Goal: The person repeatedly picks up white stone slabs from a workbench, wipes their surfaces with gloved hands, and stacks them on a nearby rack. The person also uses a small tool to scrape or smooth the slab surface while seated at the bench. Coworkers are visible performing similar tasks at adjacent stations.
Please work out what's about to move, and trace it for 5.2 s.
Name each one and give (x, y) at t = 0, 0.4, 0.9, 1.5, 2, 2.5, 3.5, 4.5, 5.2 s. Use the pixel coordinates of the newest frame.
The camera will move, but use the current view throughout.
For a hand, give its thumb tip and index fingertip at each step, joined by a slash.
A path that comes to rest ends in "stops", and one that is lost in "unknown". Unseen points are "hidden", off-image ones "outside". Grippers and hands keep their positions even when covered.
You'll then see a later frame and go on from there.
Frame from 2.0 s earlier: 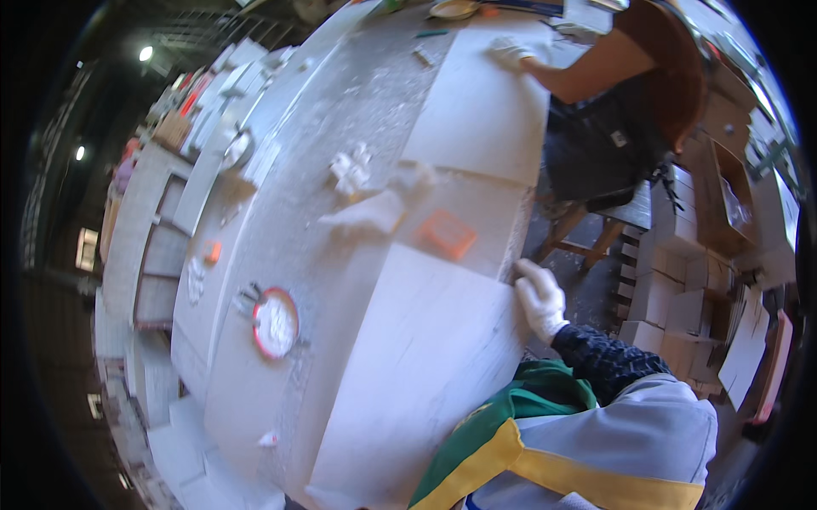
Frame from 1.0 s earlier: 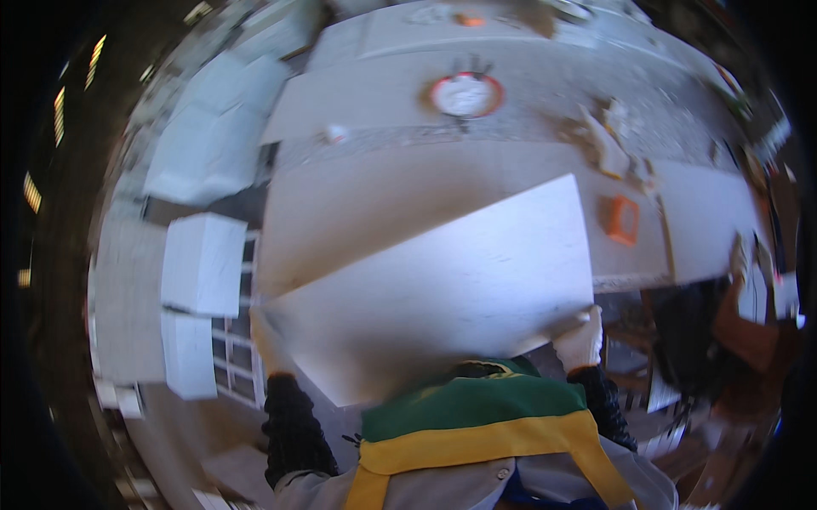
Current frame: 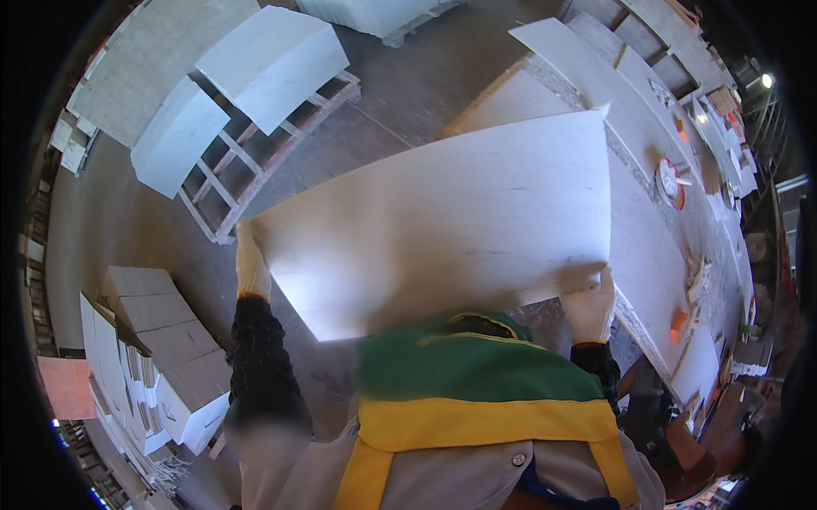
white marble slab: (440, 229) (362, 199) (297, 170) (296, 118) (325, 118) (327, 109) (319, 89) (302, 81) hidden
left hand: (237, 221)/(258, 222) (189, 284)/(209, 280) (146, 312)/(155, 309) (204, 209)/(198, 214) (245, 180)/(241, 186) (271, 145)/(271, 153) (243, 139)/(252, 144) (295, 92)/(293, 93) outside
right hand: (574, 273)/(580, 264) (510, 178)/(502, 184) (372, 99)/(385, 91) (366, 39)/(361, 46) (383, 77)/(394, 84) (373, 72)/(388, 74) (368, 56)/(368, 62) (439, 97)/(441, 103) (432, 13)/(433, 17)

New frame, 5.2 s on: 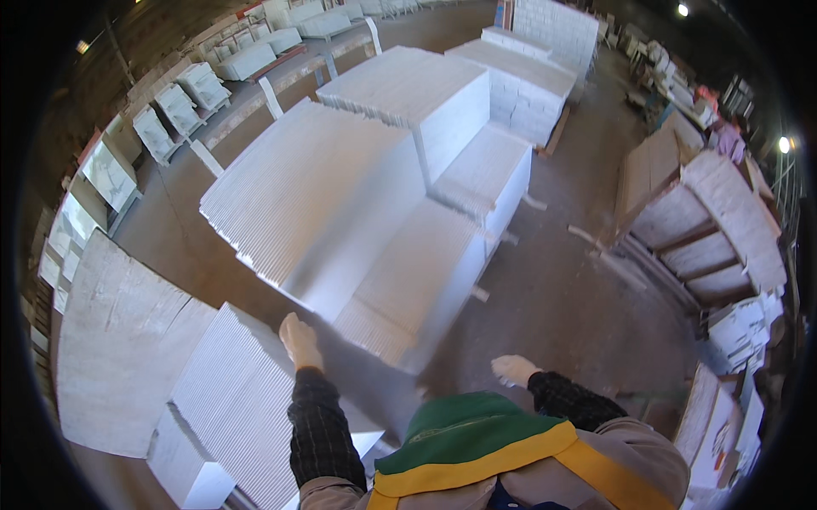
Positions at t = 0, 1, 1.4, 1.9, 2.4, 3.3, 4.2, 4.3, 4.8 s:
white marble slab with grey veins: (364, 229) (376, 257) (399, 279) (481, 363) (444, 462) outside outside outside outside
left hand: (290, 316)/(294, 316) (274, 324)/(279, 337) (315, 360)/(323, 344) (498, 506)/(496, 485) outside (551, 502)/(541, 504) outside outside outside
right hand: (496, 374)/(497, 373) (430, 156)/(428, 154) (436, 187)/(439, 178) (436, 227)/(438, 234) (307, 411)/(330, 416) unknown

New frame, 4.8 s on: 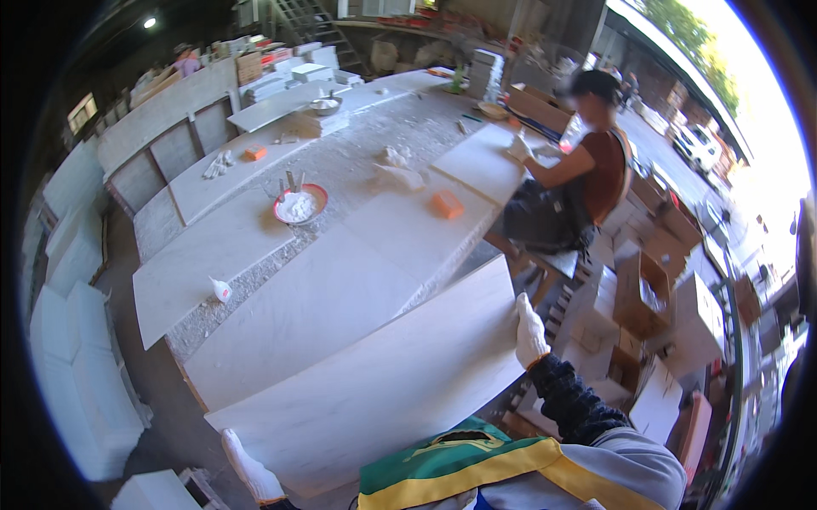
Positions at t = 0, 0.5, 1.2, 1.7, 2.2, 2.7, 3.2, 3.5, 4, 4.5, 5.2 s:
white marble slab with grey veins: (383, 389) (374, 315) (368, 291) (383, 293) (376, 314) (368, 307) (360, 300) (359, 310) (364, 310) (365, 311) (362, 320)
loose white glove with yellow cuff: (401, 177) (401, 177) (401, 177) (401, 177) (401, 177) (401, 177) (401, 177) (394, 177) (427, 176) (437, 250) (403, 225)
left hand: (224, 435)/(227, 425) (246, 411)/(257, 400) (257, 363)/(237, 364) (256, 371)/(236, 368) (245, 381)/(229, 383) (253, 370)/(237, 371) (250, 346)/(235, 350) stops
right hand: (522, 298)/(509, 303) (451, 237)/(445, 238) (429, 247)/(426, 226) (425, 291)/(416, 268) (430, 282)/(421, 264) (433, 276)/(422, 260) (425, 259)/(419, 244) (398, 192)/(401, 170) (441, 173)/(436, 176) (447, 255)/(427, 239) (399, 224)/(390, 208)

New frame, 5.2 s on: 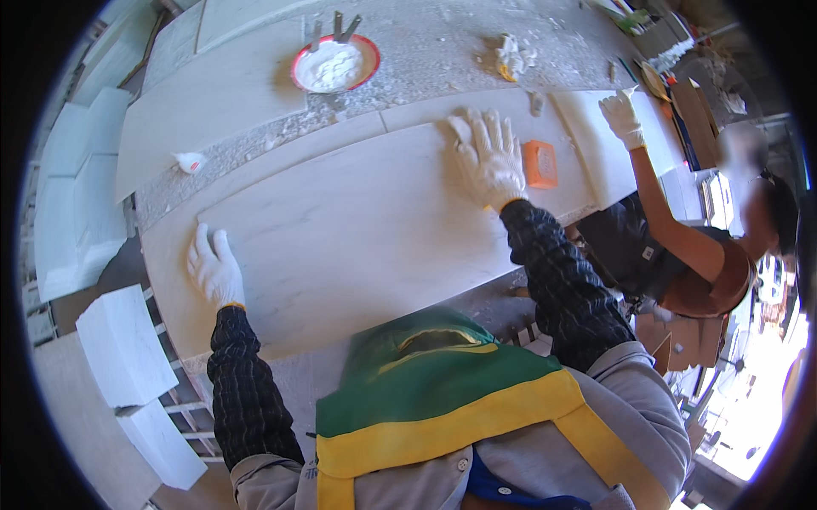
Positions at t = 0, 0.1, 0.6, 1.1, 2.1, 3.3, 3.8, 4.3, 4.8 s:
loose white glove with yellow cuff: (470, 153) (464, 143) (267, 202) (225, 285) (395, 278) (549, 286) (533, 242) (496, 187) (459, 141)
left hand: (218, 232)/(200, 226) (220, 232)/(200, 225) (200, 244)/(190, 228) (172, 304)/(175, 280) (166, 356)/(163, 334) (212, 303)/(211, 285) (221, 310)/(211, 293) (238, 306)/(221, 291) (251, 311)/(229, 295)
right hand: (465, 148)/(465, 120) (457, 136)/(455, 108) (264, 210)/(256, 170) (229, 315)/(206, 280) (380, 283)/(373, 250) (558, 277)/(554, 254) (536, 235)/(533, 222) (491, 170)/(494, 153) (433, 118)/(433, 100)

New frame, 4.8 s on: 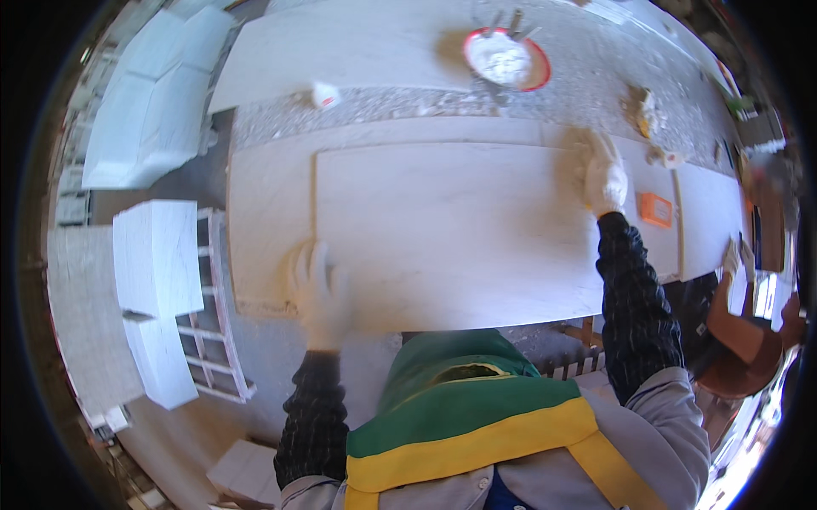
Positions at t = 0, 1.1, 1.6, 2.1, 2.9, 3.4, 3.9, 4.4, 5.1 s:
white marble slab with grey veins: (460, 236) (482, 218) (482, 218) (482, 218) (482, 218) (481, 225) (482, 211) (487, 248) (476, 238)
loose white glove with yellow cuff: (591, 176) (530, 300) (630, 326) (624, 125) (607, 114) stops
left hand: (339, 271)/(320, 246) (329, 238)/(320, 216) (326, 237)/(311, 216) (311, 234)/(293, 218) (312, 233)/(299, 213) (293, 300)/(274, 284) (309, 297)/(333, 290) (323, 337)/(340, 331) (346, 327)/(343, 313)
right hand: (578, 146)/(581, 128) (534, 325)/(524, 309) (641, 322)/(646, 306) (673, 112)/(678, 93) (587, 338)/(589, 329) (572, 303)/(552, 301) (575, 285)/(560, 279) (573, 326)/(559, 319) (556, 321)/(541, 318)

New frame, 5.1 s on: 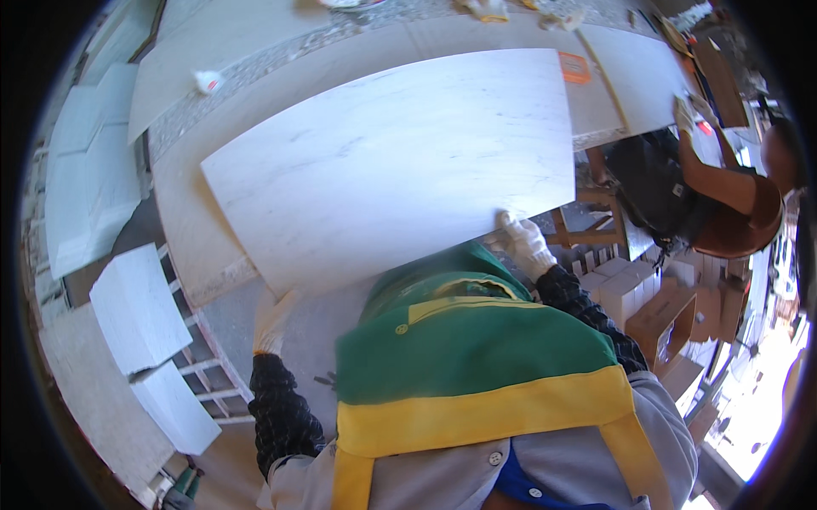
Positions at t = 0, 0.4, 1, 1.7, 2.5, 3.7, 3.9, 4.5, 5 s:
white marble slab with grey veins: (402, 166) (407, 173) (394, 169) (380, 188) (420, 173) (421, 149) (420, 145) (419, 145) (413, 157)
left hand: (296, 289)/(293, 278) (276, 276)/(282, 271) (271, 279)/(276, 274) (273, 283)/(280, 282) (301, 272)/(304, 267) (254, 272)/(289, 248) (250, 273)/(288, 250) (247, 265)/(267, 245) (264, 252)/(277, 244)
right hand: (505, 213)/(491, 219) (507, 227)/(505, 213) (536, 176)/(563, 151) (497, 74)/(522, 48) (326, 140)/(329, 89) (297, 314)/(268, 296) (322, 311)/(287, 296) (569, 227)/(575, 209) (529, 217)/(507, 214)

